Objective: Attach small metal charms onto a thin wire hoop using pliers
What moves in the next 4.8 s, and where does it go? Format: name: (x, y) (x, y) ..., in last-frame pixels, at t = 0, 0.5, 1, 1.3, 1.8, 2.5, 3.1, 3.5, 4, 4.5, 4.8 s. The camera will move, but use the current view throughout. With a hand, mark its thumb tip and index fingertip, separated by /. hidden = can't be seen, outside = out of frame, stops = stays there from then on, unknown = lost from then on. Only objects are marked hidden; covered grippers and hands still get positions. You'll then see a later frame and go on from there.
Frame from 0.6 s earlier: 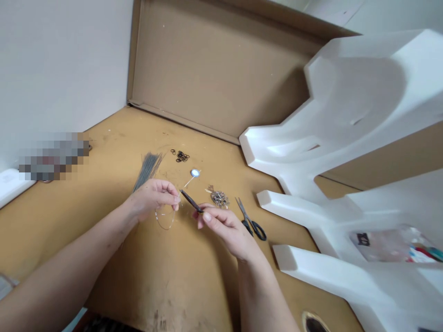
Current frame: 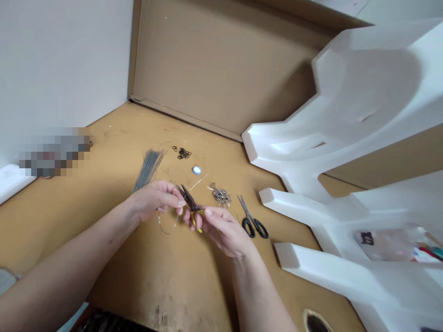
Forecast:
yellow-handled pliers: (195, 209) (195, 207) (198, 203) (193, 208) (200, 204) (201, 216) (196, 219) stops
thin wire hoop: (168, 219) (167, 218) (166, 208) (166, 208) (167, 214) (167, 216) (168, 226) stops
left hand: (185, 203)/(180, 205) (183, 203)/(180, 203) (179, 194)/(175, 195) (179, 194)/(175, 194) (182, 201)/(177, 199) (182, 202)/(178, 200) (186, 212)/(182, 211) stops
right hand: (205, 206)/(198, 229) (202, 210)/(198, 228) (196, 210)/(199, 220) (192, 211)/(199, 215) (198, 203)/(204, 211) (202, 232)/(202, 232) (199, 228)/(193, 232) (200, 227)/(194, 233) (200, 227)/(199, 232) (200, 223)/(198, 221) (194, 224)/(189, 232)

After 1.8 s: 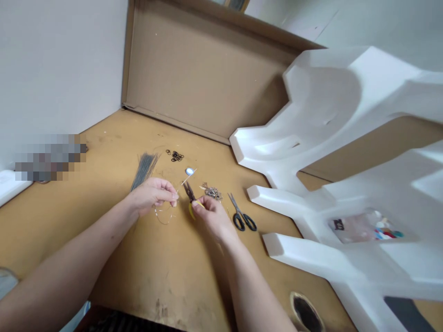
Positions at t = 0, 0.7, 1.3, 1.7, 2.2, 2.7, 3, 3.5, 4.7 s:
yellow-handled pliers: (194, 201) (195, 211) (191, 214) (190, 214) (191, 214) (191, 213) (189, 214) (188, 215) (193, 218)
thin wire hoop: (165, 210) (165, 212) (166, 221) stops
left hand: (178, 197)/(173, 196) (178, 198)/(174, 197) (182, 207)/(178, 206) (181, 210)/(177, 208) (181, 210)/(177, 209) (181, 210)/(178, 209) (181, 210)/(178, 209) (180, 212)/(178, 211) (182, 216)/(183, 213)
right hand: (192, 200)/(198, 207) (197, 225)/(197, 225) (194, 221)/(189, 226) (195, 219)/(190, 227) (195, 220)/(194, 225) (195, 216)/(192, 216) (189, 218)/(185, 226) (187, 219)/(181, 224) (189, 216)/(189, 222)

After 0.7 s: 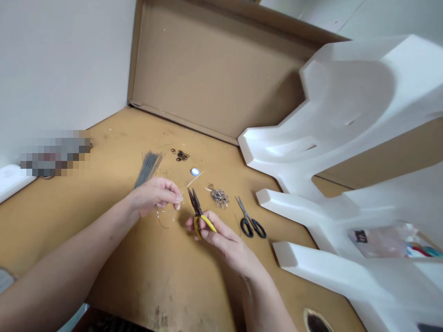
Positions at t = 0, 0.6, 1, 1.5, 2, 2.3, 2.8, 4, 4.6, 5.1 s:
yellow-handled pliers: (199, 214) (195, 217) (194, 218) (195, 217) (195, 216) (193, 217) (192, 218) (197, 222) stops
thin wire hoop: (167, 214) (167, 224) (167, 226) (166, 226) (166, 225) (166, 225) (165, 226) (169, 227) stops
left hand: (181, 200)/(177, 198) (185, 210)/(181, 209) (184, 212)/(180, 210) (184, 212)/(180, 211) (184, 213)/(181, 211) (184, 212)/(181, 211) (183, 214)/(181, 213) (185, 218)/(186, 215) stops
right hand: (201, 229)/(201, 230) (198, 225)/(192, 230) (199, 223)/(193, 231) (199, 224)/(198, 229) (199, 220)/(196, 219) (193, 221)/(189, 230) (190, 223)/(184, 227) (192, 219)/(192, 226) (196, 221)/(197, 219) (194, 221)/(194, 223)

